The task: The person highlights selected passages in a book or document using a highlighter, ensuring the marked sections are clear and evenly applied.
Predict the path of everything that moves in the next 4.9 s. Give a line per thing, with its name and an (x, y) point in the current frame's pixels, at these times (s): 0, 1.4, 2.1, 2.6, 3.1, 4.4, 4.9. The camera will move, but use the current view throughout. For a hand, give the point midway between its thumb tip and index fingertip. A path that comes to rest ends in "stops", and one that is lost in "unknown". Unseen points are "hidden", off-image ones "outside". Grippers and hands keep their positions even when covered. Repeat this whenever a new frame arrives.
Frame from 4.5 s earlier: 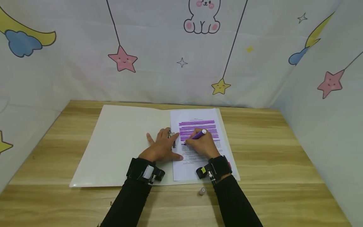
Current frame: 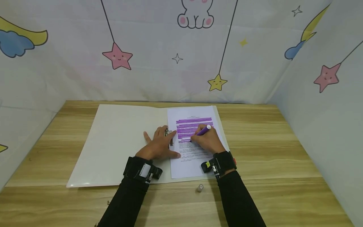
purple highlighter: (201, 132) (204, 132) (205, 131) (207, 132) (207, 131) stops
right hand: (191, 137) (194, 136) (195, 136) (196, 136) (197, 136) stops

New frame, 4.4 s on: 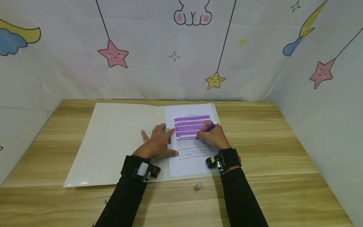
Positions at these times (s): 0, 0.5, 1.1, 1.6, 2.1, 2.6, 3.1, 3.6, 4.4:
purple highlighter: (208, 129) (208, 129) (210, 128) (211, 128) (212, 128) (213, 128) (214, 128) (216, 127) (217, 128)
right hand: (197, 134) (198, 134) (199, 133) (200, 133) (201, 132) (203, 132) (204, 132) (205, 132) (207, 133)

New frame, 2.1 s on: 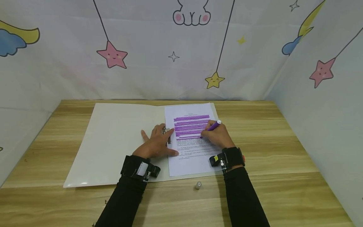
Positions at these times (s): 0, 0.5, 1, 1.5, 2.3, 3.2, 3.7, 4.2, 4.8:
purple highlighter: (212, 128) (213, 128) (214, 128) (215, 127) (217, 128) (221, 127) (221, 127) stops
right hand: (201, 133) (203, 133) (204, 133) (205, 133) (207, 133) (209, 133) (210, 132) stops

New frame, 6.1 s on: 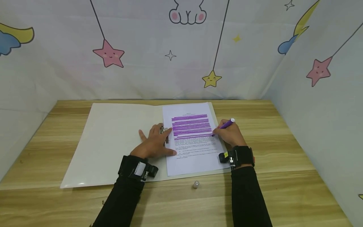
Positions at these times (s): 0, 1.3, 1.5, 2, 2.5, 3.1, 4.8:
purple highlighter: (225, 126) (193, 130) (189, 131) stops
right hand: (213, 132) (178, 134) (174, 135) (176, 136) stops

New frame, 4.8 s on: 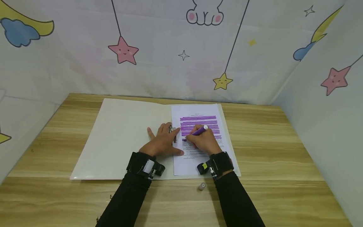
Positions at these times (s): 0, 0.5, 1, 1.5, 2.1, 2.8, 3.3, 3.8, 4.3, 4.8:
purple highlighter: (197, 132) (198, 132) (199, 132) (199, 132) (200, 132) (202, 131) (203, 131) (204, 131) (206, 131) (207, 130)
right hand: (186, 137) (187, 137) (188, 137) (188, 137) (189, 136) (191, 136) (192, 136) (193, 136) (195, 135) (196, 135)

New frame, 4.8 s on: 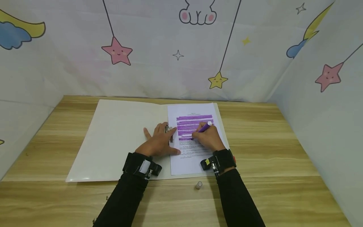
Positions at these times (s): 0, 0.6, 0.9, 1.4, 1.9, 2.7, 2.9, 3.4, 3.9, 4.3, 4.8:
purple highlighter: (202, 129) (204, 129) (204, 129) (206, 129) (207, 129) (209, 129) (209, 129) (211, 129) (213, 129) stops
right hand: (192, 135) (194, 134) (195, 134) (196, 134) (197, 135) (199, 134) (199, 134) (200, 134) (202, 134) stops

